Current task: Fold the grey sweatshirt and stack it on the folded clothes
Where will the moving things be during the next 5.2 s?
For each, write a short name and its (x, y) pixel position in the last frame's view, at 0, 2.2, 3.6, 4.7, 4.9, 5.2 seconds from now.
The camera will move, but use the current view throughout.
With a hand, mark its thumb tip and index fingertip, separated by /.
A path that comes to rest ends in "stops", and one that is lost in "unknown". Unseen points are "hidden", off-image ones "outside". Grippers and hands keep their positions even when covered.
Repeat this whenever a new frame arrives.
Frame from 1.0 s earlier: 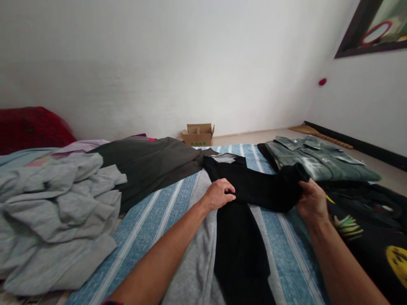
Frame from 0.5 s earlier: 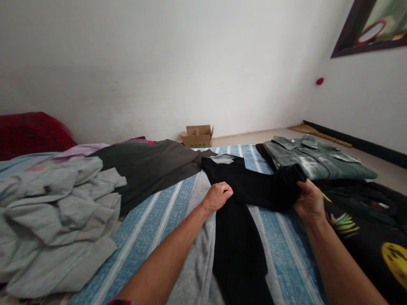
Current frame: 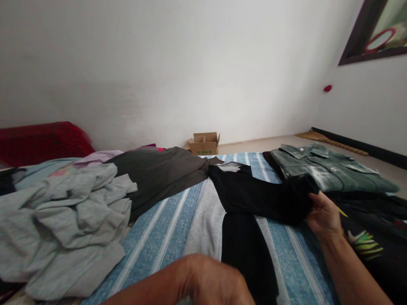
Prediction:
grey collared sweatshirt with black sleeves: (234, 230) (230, 234) (228, 240) (230, 237) (229, 241) (231, 246)
left hand: outside (217, 188)/(218, 182) (212, 225)/(209, 210) (235, 214)/(226, 201) (240, 249)/(231, 222) (242, 270)/(233, 235)

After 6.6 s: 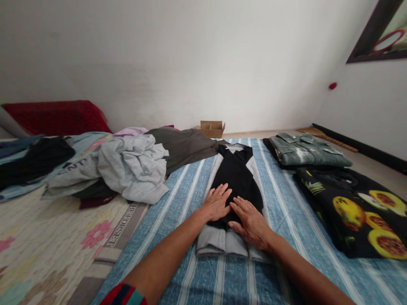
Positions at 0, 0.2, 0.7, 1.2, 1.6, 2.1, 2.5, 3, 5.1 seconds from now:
grey collared sweatshirt with black sleeves: (234, 191) (234, 191) (232, 192) (233, 193) (234, 193) (234, 194) (233, 193) (233, 193) (242, 177)
left hand: (232, 206)/(232, 191) (233, 205)/(231, 190) (230, 202)/(228, 190) (208, 224)/(215, 212) (216, 234)/(221, 219) (217, 236)/(220, 219) (217, 249)/(220, 219) (212, 254)/(223, 218) unknown
right hand: (230, 225)/(229, 206) (228, 243)/(227, 211) (236, 262)/(224, 224) (225, 245)/(217, 229) (229, 242)/(220, 226) (231, 236)/(221, 223) (233, 235)/(222, 225) (242, 229)/(226, 225) (244, 158)/(246, 163)

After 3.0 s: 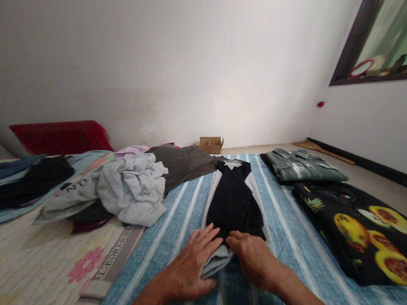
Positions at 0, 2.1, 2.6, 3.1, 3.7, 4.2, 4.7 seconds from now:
grey collared sweatshirt with black sleeves: (234, 212) (241, 196) (237, 202) (239, 203) (239, 202) (238, 200) (238, 199)
right hand: (244, 254)/(228, 249) (242, 176)/(245, 181) (234, 176)/(235, 177) (251, 178)/(257, 185) (252, 185)/(252, 184) (252, 184)/(252, 179) (250, 184)/(252, 178)

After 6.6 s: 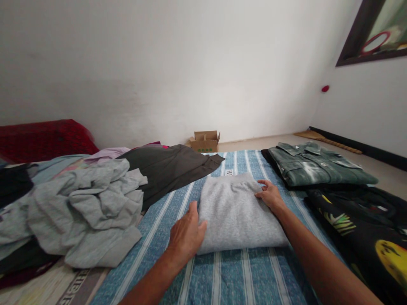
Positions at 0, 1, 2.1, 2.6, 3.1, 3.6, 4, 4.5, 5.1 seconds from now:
grey collared sweatshirt with black sleeves: (238, 212) (238, 211) (237, 211) (234, 210) (233, 211) (233, 212) (235, 213) (237, 212) (215, 197)
left hand: (206, 220)/(204, 210) (243, 209)/(229, 193) (244, 211)/(229, 193) (244, 209)/(229, 192) (237, 231)/(227, 205) (215, 257)/(222, 225) (216, 247)/(225, 226) (217, 246)/(226, 233) (217, 257)/(217, 234)
right hand: (256, 194)/(256, 183) (261, 193)/(258, 179) (240, 190)/(243, 184) (254, 250)/(244, 225) (251, 241)/(241, 231) (255, 243)/(239, 231) (241, 243)/(229, 230) (240, 236)/(229, 225) (228, 198)/(222, 194)

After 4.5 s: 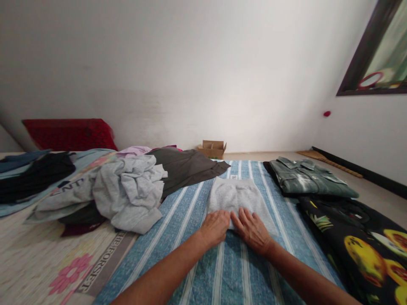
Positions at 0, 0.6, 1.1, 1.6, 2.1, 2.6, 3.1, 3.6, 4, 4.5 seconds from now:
grey collared sweatshirt with black sleeves: (239, 204) (224, 187) (215, 189) (235, 237) (238, 238) (244, 250) (244, 249) (236, 218) (228, 236) (230, 234)
left hand: (222, 227)/(230, 220) (224, 227)/(225, 213) (175, 208)/(183, 206) (195, 226)/(190, 228) (203, 253)/(209, 257) (219, 253)/(215, 257) (218, 250)/(215, 250) (205, 196)/(206, 194) (206, 215)/(205, 211) (234, 227)/(233, 215)
right hand: (240, 224)/(232, 214) (234, 189)/(230, 187) (229, 168)/(229, 167) (259, 226)/(259, 228) (260, 226)/(259, 228) (269, 246)/(266, 247) (268, 216)/(271, 223) (273, 204)/(277, 210) (261, 246)/(269, 252) (263, 249)/(268, 262)

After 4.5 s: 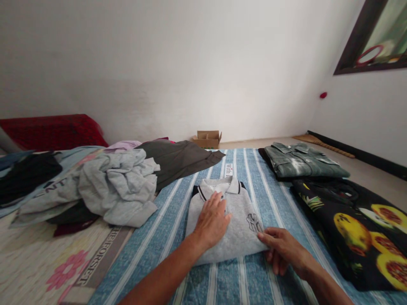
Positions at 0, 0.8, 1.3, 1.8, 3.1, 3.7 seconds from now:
left hand: (227, 215)/(227, 204) (243, 228)/(237, 209) unknown
right hand: (255, 233)/(261, 244) (263, 250)/(256, 249) (258, 245)/(261, 253) (253, 241)/(257, 247) (253, 236)/(253, 238) (252, 229)/(257, 236)

